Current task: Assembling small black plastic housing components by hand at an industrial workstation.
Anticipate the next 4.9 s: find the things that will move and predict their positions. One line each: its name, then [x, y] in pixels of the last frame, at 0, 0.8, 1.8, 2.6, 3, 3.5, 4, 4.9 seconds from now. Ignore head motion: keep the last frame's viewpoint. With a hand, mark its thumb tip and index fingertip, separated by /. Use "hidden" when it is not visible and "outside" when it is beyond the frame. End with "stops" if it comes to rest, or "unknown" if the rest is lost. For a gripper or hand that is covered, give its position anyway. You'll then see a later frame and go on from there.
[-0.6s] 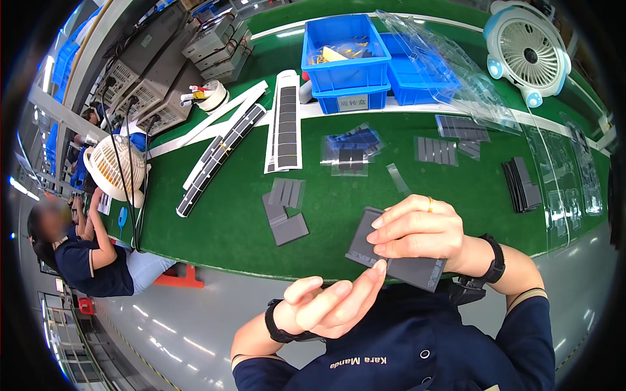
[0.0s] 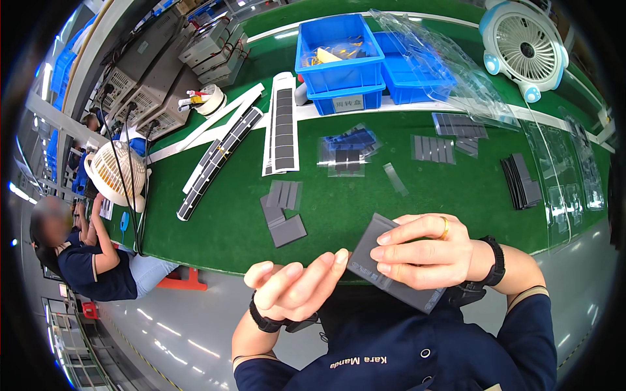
black L-shaped plastic housing plate: [396, 264] [384, 226] [423, 195] [518, 181] [521, 182] [526, 183] stops
small clear sheet of black adhesive pads: [285, 195] [285, 195] [285, 195] [285, 195] [285, 195] [301, 187] [302, 174] [262, 154]
left hand: [330, 259]/[339, 261] [369, 264]/[360, 239] [324, 228]/[333, 211] [342, 237]/[351, 229] [273, 200]/[257, 179] [304, 186]/[290, 187] [304, 171]/[303, 170] [269, 154]/[267, 144]
right hand: [386, 261]/[389, 265] [375, 244]/[379, 233] [417, 171]/[408, 155] [510, 170]/[520, 146] [476, 190]/[479, 151] [357, 200]/[354, 188] [343, 161]/[355, 155] [397, 183]/[407, 150]

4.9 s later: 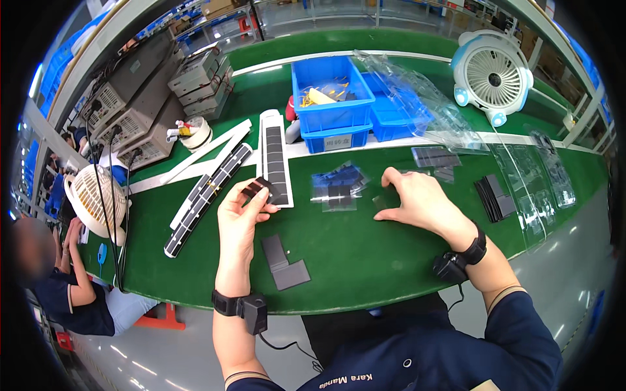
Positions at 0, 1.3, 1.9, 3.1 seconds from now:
small clear sheet of black adhesive pads: [259, 190] [269, 192] [247, 181] [237, 173]
left hand: [267, 190]/[262, 180] [275, 193]/[272, 185] [257, 186]/[247, 170] [242, 179]/[239, 172]
right hand: [385, 213]/[393, 183] [382, 83]/[385, 80] [368, 94]/[361, 84] [313, 281]/[293, 234]

